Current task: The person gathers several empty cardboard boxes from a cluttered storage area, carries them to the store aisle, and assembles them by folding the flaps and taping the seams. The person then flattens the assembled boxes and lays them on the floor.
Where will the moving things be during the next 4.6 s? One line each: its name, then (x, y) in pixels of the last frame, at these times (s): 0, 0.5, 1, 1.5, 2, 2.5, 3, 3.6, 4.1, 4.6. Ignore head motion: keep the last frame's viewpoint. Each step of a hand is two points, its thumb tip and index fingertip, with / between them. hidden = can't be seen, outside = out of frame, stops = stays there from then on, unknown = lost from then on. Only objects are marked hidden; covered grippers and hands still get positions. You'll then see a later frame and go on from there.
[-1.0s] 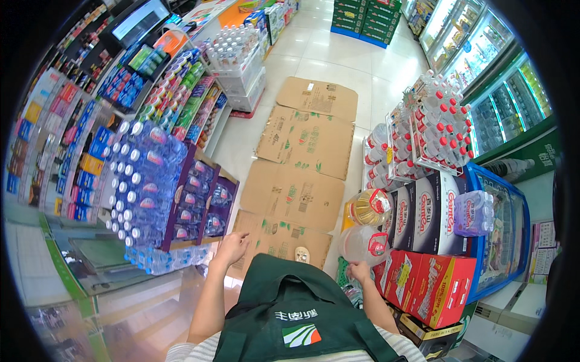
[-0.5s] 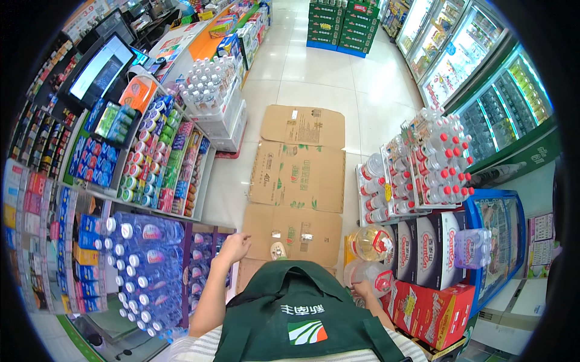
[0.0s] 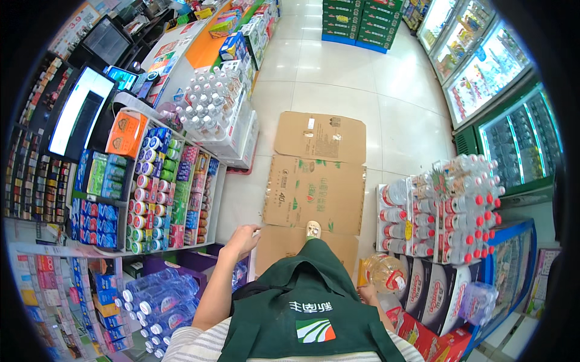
left hand: (259, 235)/(258, 229) (247, 176)/(248, 171) (257, 121)/(258, 121) (295, 76)/(294, 76) (294, 50)/(295, 51) (320, 36)/(320, 38) (337, 18)/(338, 21) (350, 6)/(352, 9) (376, 5)/(378, 8) (415, 13)/(418, 17)
right hand: (359, 287)/(356, 286) (353, 206)/(350, 205) (355, 225)/(352, 226) (391, 143)/(388, 144) (355, 146)/(353, 150) (366, 96)/(364, 99) (369, 67)/(368, 70) (370, 55)/(368, 59) (383, 20)/(382, 22) (428, 26)/(428, 28)

